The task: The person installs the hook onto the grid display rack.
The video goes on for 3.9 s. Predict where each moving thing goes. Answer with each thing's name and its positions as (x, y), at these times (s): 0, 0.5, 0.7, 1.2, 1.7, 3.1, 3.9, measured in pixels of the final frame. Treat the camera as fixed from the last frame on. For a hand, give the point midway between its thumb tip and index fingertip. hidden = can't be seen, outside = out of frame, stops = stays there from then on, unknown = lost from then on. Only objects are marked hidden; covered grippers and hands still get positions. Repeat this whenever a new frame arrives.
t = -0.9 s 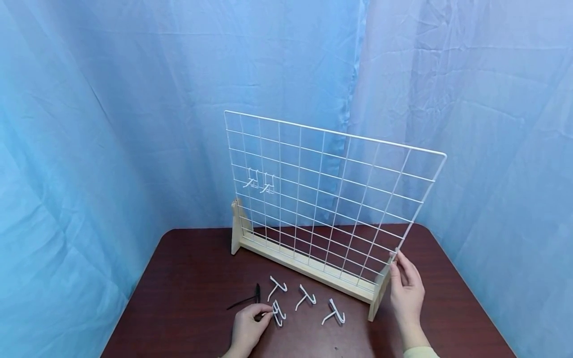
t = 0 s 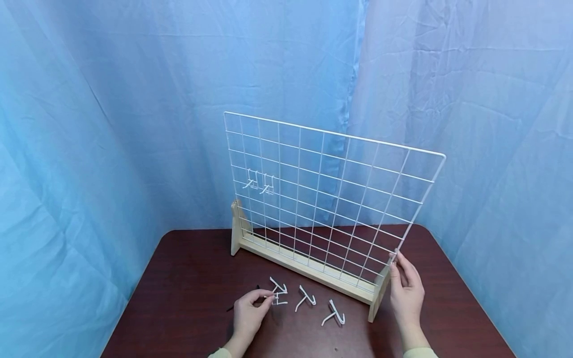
white metal hook: (278, 297) (277, 281) (276, 272) (278, 255) (282, 242) (285, 192) (286, 186)
left hand: (279, 293) (276, 276) (275, 269) (276, 251) (279, 239) (284, 193) (287, 187)

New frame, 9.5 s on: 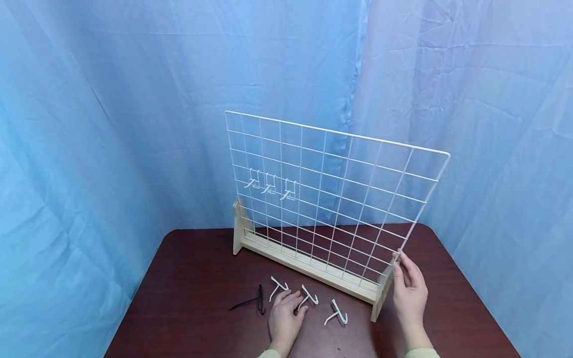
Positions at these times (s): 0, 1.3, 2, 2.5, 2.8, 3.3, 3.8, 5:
white metal hook: (308, 296) (309, 298) (308, 299) (307, 300) (308, 296) (307, 286) (306, 276) (303, 221)
left hand: (309, 299) (306, 297) (307, 295) (308, 293) (308, 290) (307, 280) (305, 269) (300, 219)

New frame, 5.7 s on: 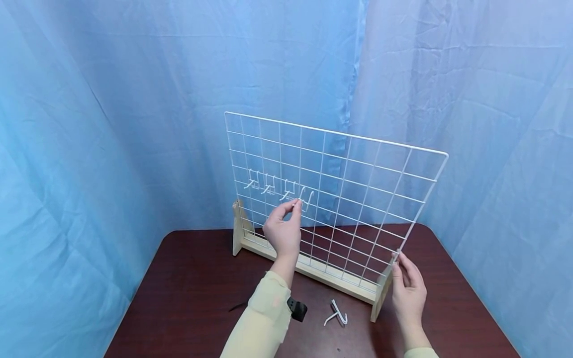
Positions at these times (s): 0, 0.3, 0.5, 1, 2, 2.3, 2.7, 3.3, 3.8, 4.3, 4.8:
left hand: (303, 199) (305, 194) (306, 194) (309, 200) (311, 229) (316, 245) (318, 261) (324, 282) (328, 293) (331, 300) (334, 306)

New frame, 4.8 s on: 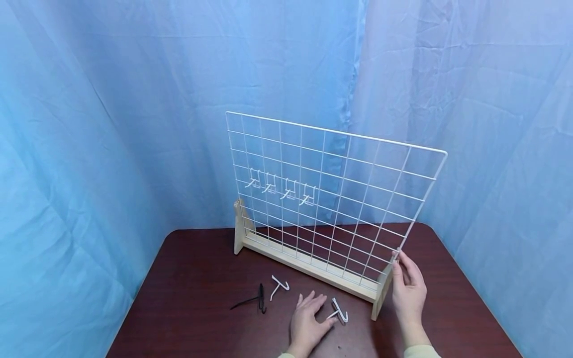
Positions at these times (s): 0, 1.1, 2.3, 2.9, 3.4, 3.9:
white metal hook: (338, 311) (338, 311) (334, 310) (325, 305) (325, 299) (322, 291)
left hand: (335, 305) (337, 311) (330, 306) (324, 300) (323, 294) (320, 285)

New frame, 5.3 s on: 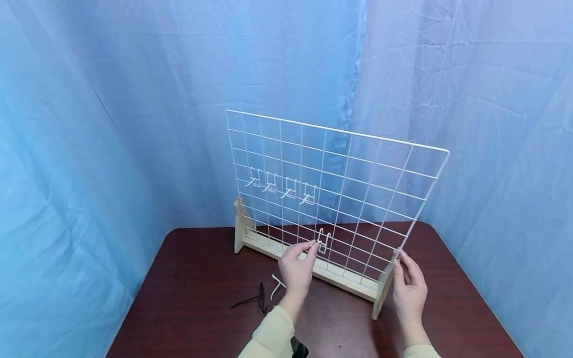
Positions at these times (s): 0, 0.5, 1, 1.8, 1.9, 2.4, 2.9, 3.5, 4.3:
white metal hook: (323, 242) (323, 222) (327, 205) stops
left hand: (319, 241) (321, 223) (326, 207) (328, 199) (328, 200) (328, 205) (322, 223) (315, 249) (297, 266)

